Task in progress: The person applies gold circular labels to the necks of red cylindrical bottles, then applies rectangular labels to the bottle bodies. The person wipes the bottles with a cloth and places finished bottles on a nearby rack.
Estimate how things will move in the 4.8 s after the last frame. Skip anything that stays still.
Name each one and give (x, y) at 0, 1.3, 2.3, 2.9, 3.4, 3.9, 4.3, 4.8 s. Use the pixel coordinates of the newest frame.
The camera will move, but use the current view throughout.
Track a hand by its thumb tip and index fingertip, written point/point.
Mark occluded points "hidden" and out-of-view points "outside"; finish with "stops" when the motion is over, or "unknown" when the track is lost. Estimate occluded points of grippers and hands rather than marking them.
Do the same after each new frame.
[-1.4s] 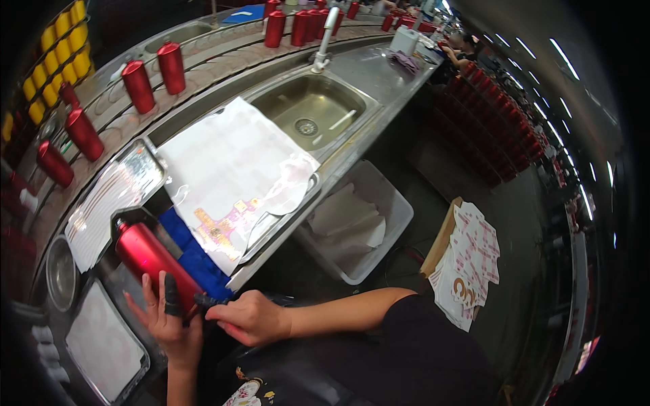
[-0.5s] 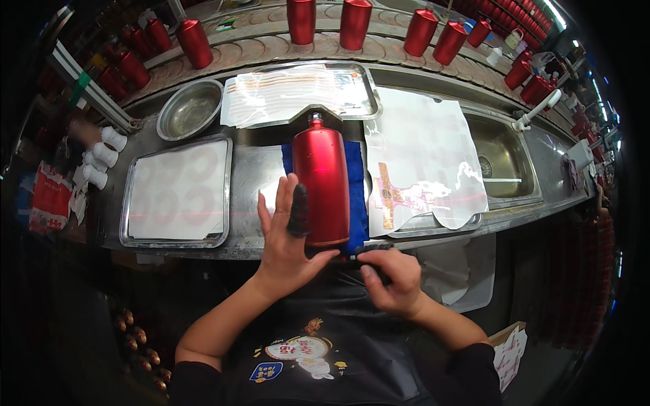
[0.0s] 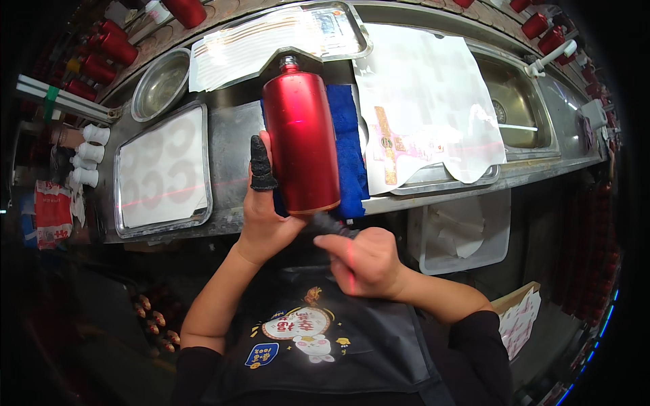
red cylindrical bottle: (302, 140) (297, 142) (299, 151) (316, 155) (307, 145) (292, 124) (292, 124) (291, 135)
small blue squeegee: (325, 222) (297, 225) (445, 77) (428, 51) (447, 82) (440, 145) (361, 127) hidden
gold-lettered decal label: (400, 149) (400, 149) (416, 77) (406, 56) (403, 48) (355, 146) (309, 142) (303, 139)
left hand: (321, 204)/(263, 136) (314, 205)/(288, 155) (323, 218)/(298, 164) (331, 220)/(321, 183) (326, 232)/(289, 161) (320, 192)/(309, 148) (281, 197)/(270, 160) (296, 191)/(267, 126)
right hand: (338, 252)/(320, 240) (319, 261)/(299, 237) (419, 47)/(431, 49) (404, 28)/(406, 28) (420, 35)/(421, 32) (372, 96)/(383, 85) (326, 69)/(323, 57) (321, 200)/(311, 131)

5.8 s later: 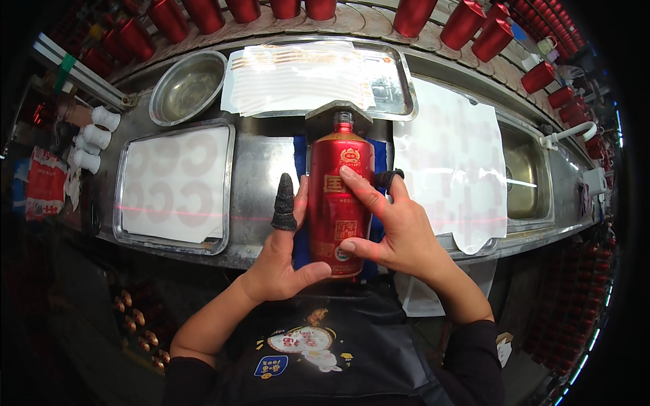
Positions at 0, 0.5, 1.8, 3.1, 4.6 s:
left hand: (332, 269)/(304, 184) (327, 252)/(300, 181) (327, 248)/(307, 179) (327, 248)/(305, 179) (335, 260)/(325, 197)
right hand: (345, 249)/(348, 172) (344, 245)/(348, 170) (357, 255)/(363, 183) (351, 256)/(354, 189) (349, 255)/(351, 185)

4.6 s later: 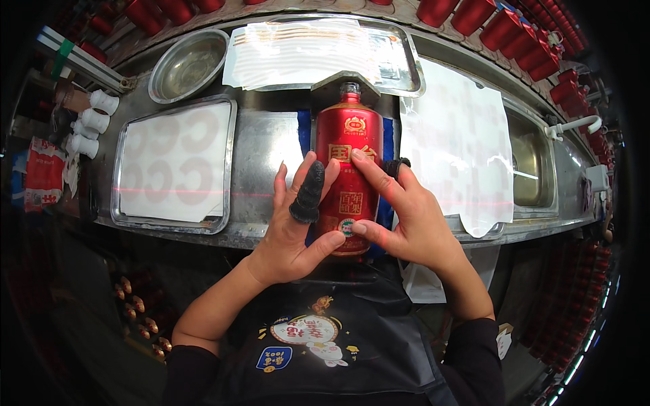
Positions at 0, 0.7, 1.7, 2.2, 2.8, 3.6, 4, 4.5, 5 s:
small blue squeegee: hidden hidden hidden hidden (425, 197) (366, 134) (365, 173) (356, 185) (323, 277)
left hand: (342, 238)/(333, 169) (343, 239)/(331, 168) (336, 225)/(325, 155) (337, 227)/(329, 157) (340, 243)/(308, 160) (346, 247)/(309, 165) (344, 245)/(309, 163) (319, 233)/(291, 164) (295, 235)/(273, 172)
right hand: (357, 232)/(359, 158) (357, 228)/(359, 153) (363, 226)/(368, 154) (364, 228)/(365, 155) (437, 188)/(440, 167) (365, 123)/(367, 94) (379, 151)/(391, 124) (363, 205)/(355, 203) (331, 294)/(332, 295)

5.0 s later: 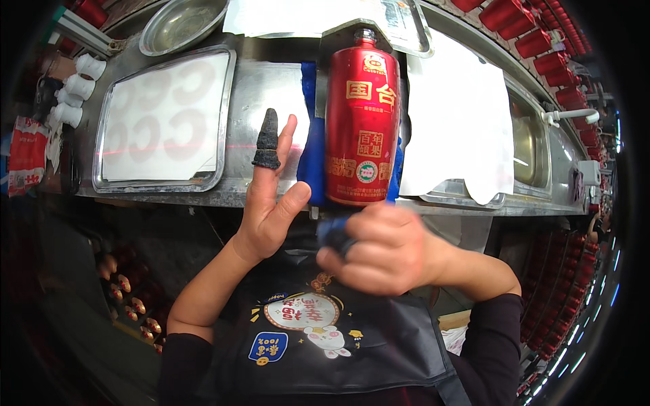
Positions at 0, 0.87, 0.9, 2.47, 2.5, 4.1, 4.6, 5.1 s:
red cylindrical bottle: (363, 122) (353, 123) (352, 122) (359, 120) (359, 121) (349, 120) (354, 117) (371, 114)
small blue squeegee: (334, 235) (391, 170) (392, 170) (349, 208) (376, 190) hidden (404, 156) hidden
gold-lettered decal label: (370, 123) (350, 120) (349, 120) (370, 168) (369, 166) (331, 121) (347, 123) (379, 103)
left hand: (304, 185)/(279, 117) (348, 205)/(332, 121) (347, 206)/(331, 121) (364, 198)/(326, 113) (363, 198)/(323, 111) (332, 198)/(313, 119) (358, 165)/(348, 105) (371, 28)/(349, 34)
right hand: (343, 255)/(346, 255) (398, 160)/(406, 157) (400, 157)/(407, 156) (373, 208)/(366, 197) (382, 205)/(385, 196) (388, 131)/(397, 119) (403, 152)/(415, 148) (428, 150)/(431, 133)

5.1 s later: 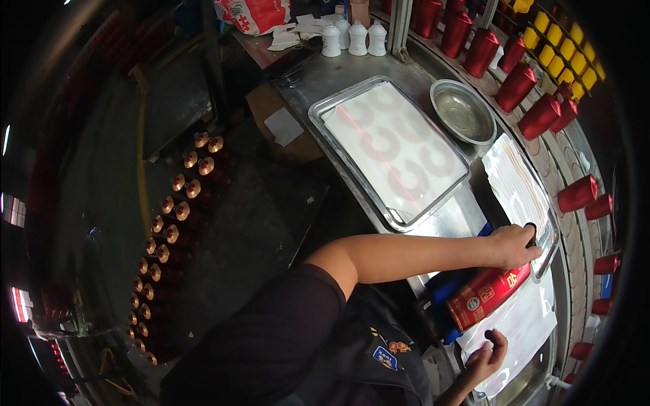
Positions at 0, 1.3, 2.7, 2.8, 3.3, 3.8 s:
red cylindrical bottle: (490, 291) (231, 149) (253, 149) stops
left hand: (534, 251)/(522, 239) (230, 145)/(223, 139) (377, 195)/(385, 192) (379, 194)/(386, 191) (379, 205)/(387, 204) (392, 208)/(401, 198)
right hand: (488, 336)/(496, 328) (492, 310)/(528, 281) (462, 335)/(495, 306) stops

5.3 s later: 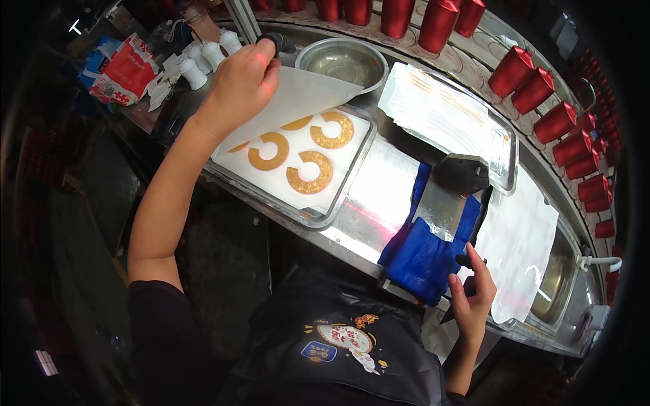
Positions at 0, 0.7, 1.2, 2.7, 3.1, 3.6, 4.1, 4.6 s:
small blue squeegee: (468, 287) hidden hidden hidden (455, 315) (460, 306) (501, 296) (502, 303)
small translucent cover sheet: (286, 101) (339, 60) (512, 277) hidden hidden hidden hidden hidden
large white cover sheet: (518, 244) (518, 244) (518, 244) (502, 234) (502, 232) (501, 231) (504, 223) (514, 233)
left hand: (275, 65)/(265, 62) (345, 10)/outside (511, 337)/(539, 338) (429, 252)/(436, 233) (447, 261)/(449, 250) (444, 260)/(447, 250) (444, 264)/(449, 249) (442, 265)/(449, 244)
right hand: (452, 278)/(470, 245) (372, 241)/(435, 176) (479, 290)/(510, 273) (444, 282)/(451, 277) (449, 280)/(454, 278) (450, 268)/(456, 268) (513, 264)/(511, 265) (517, 269)/(531, 267)

